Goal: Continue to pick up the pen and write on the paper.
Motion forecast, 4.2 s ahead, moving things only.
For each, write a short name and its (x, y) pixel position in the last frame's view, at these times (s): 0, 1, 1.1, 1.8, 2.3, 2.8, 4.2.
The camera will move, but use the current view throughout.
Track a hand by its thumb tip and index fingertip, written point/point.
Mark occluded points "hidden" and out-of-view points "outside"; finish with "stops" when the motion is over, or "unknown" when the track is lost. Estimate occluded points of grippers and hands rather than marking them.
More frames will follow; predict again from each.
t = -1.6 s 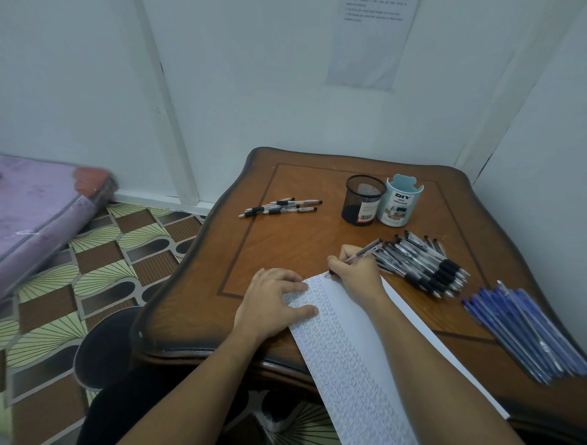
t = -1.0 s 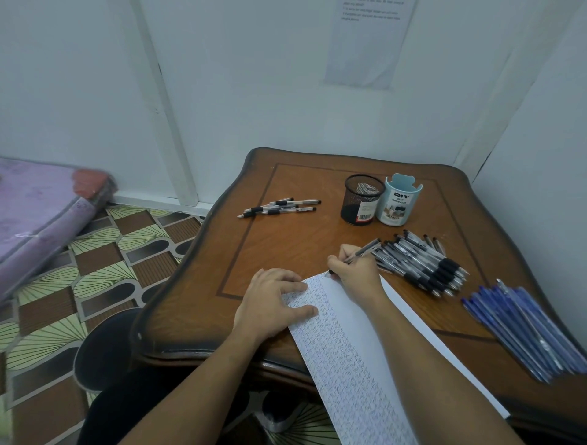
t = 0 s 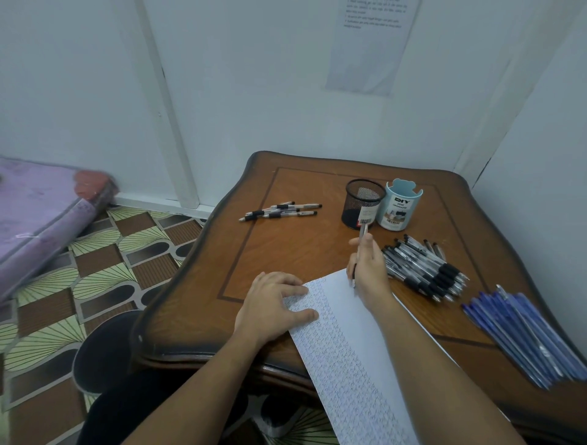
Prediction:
clear pen with black grip: (360, 251) (440, 255) (438, 257) hidden hidden hidden hidden
clear pen with black grip: (290, 214) (290, 214) (290, 214) (290, 214) (287, 217) (359, 227) (353, 257)
left hand: (319, 311)/(309, 287) (321, 311)/(311, 286) (321, 310)/(312, 286) (318, 303)/(308, 282) (315, 298)/(307, 277) stops
right hand: (364, 232)/(347, 247) (436, 247)/(427, 244) (433, 252)/(425, 249) (338, 226)/(329, 221) (309, 219)/(309, 219) (366, 194)/(360, 189) (322, 257)/(341, 266)

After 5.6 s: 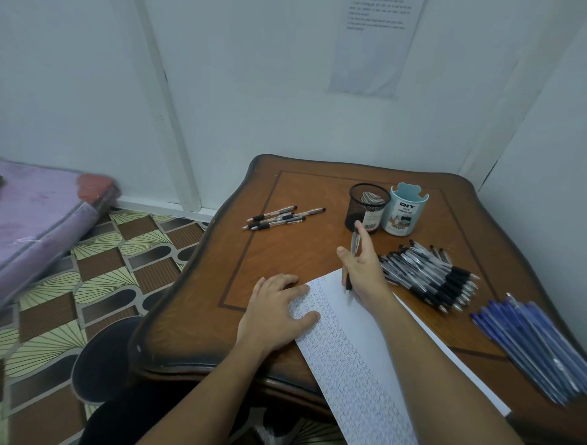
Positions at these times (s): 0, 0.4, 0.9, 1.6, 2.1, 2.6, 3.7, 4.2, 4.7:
right hand: (335, 244)/(350, 222) (347, 256)/(335, 261) (331, 258)/(340, 263) (330, 268)/(343, 274) (328, 266)/(342, 274) (332, 266)/(345, 274) stops

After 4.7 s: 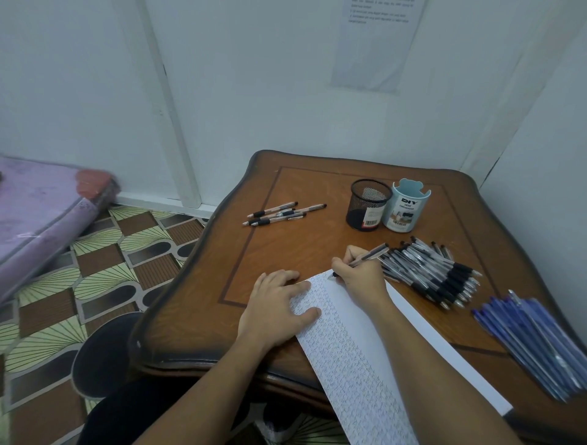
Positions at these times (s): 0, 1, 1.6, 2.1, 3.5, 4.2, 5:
clear pen with black grip: (360, 261) (365, 258) (366, 254) (377, 252) (456, 244) stops
clear pen with black grip: (278, 218) (278, 218) (278, 218) (278, 218) (278, 218) (300, 215) (378, 243)
right hand: (334, 261)/(349, 272) (341, 256)/(353, 266) (371, 229)/(354, 237) (379, 232)/(376, 240) (321, 234)/(312, 227) (315, 206)/(316, 207) (401, 221)/(365, 238)

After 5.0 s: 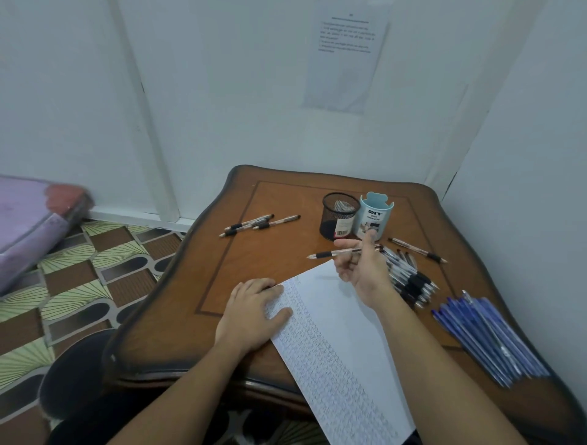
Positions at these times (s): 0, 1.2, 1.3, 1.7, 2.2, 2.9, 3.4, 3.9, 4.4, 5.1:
clear pen with black grip: (343, 251) (325, 266) (325, 266) (328, 265) (328, 267) (329, 267) (328, 267) (335, 263) (330, 256) (416, 262)
right hand: (365, 230)/(334, 247) (305, 272)/(319, 276) (305, 271)/(319, 276) (308, 269)/(321, 274) (307, 269)/(318, 276) (308, 269)/(321, 276) (309, 271)/(322, 275) (315, 263)/(323, 270) (330, 239)/(321, 251) (406, 259)/(401, 259)

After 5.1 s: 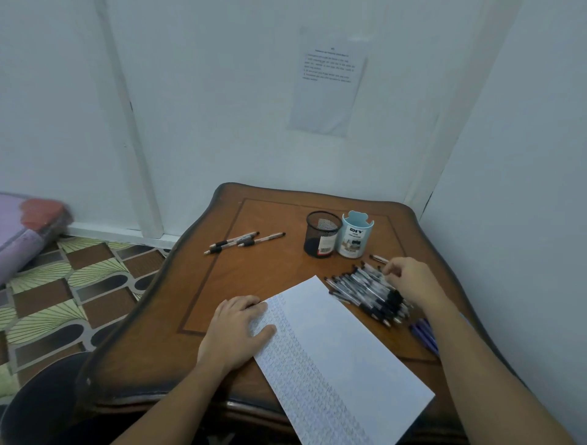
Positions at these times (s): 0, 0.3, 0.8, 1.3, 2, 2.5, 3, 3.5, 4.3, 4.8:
clear pen with black grip: (262, 239) (262, 239) (262, 239) (258, 244) (322, 269) (319, 269) (314, 283) (309, 284) stops
right hand: (385, 275)/(381, 275) (385, 264)/(378, 266) (281, 253)/(274, 239) (276, 241)/(275, 240) (319, 230)/(312, 234) (319, 256)/(304, 268) (286, 281)/(303, 291) (288, 289)/(302, 295) stops

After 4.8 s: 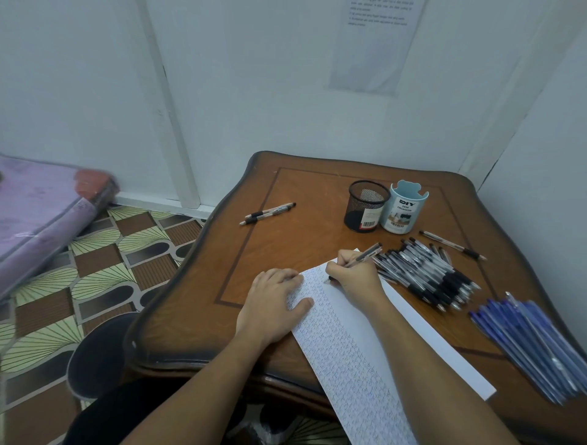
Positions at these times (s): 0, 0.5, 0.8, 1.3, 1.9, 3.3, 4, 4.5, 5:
clear pen with black grip: (353, 262) (354, 262) (357, 261) (374, 258) (357, 248) hidden hidden hidden hidden
clear pen with black grip: (266, 216) (266, 216) (266, 216) (266, 216) (266, 216) (266, 216) (272, 220) (346, 230) (359, 242)
right hand: (330, 267)/(345, 273) (330, 265)/(347, 273) (332, 265)/(347, 271) (347, 244)/(350, 260) (356, 243)/(345, 241) (325, 235)/(315, 226) (289, 220)/(286, 218) (348, 198)/(341, 189) (385, 217)/(354, 236)

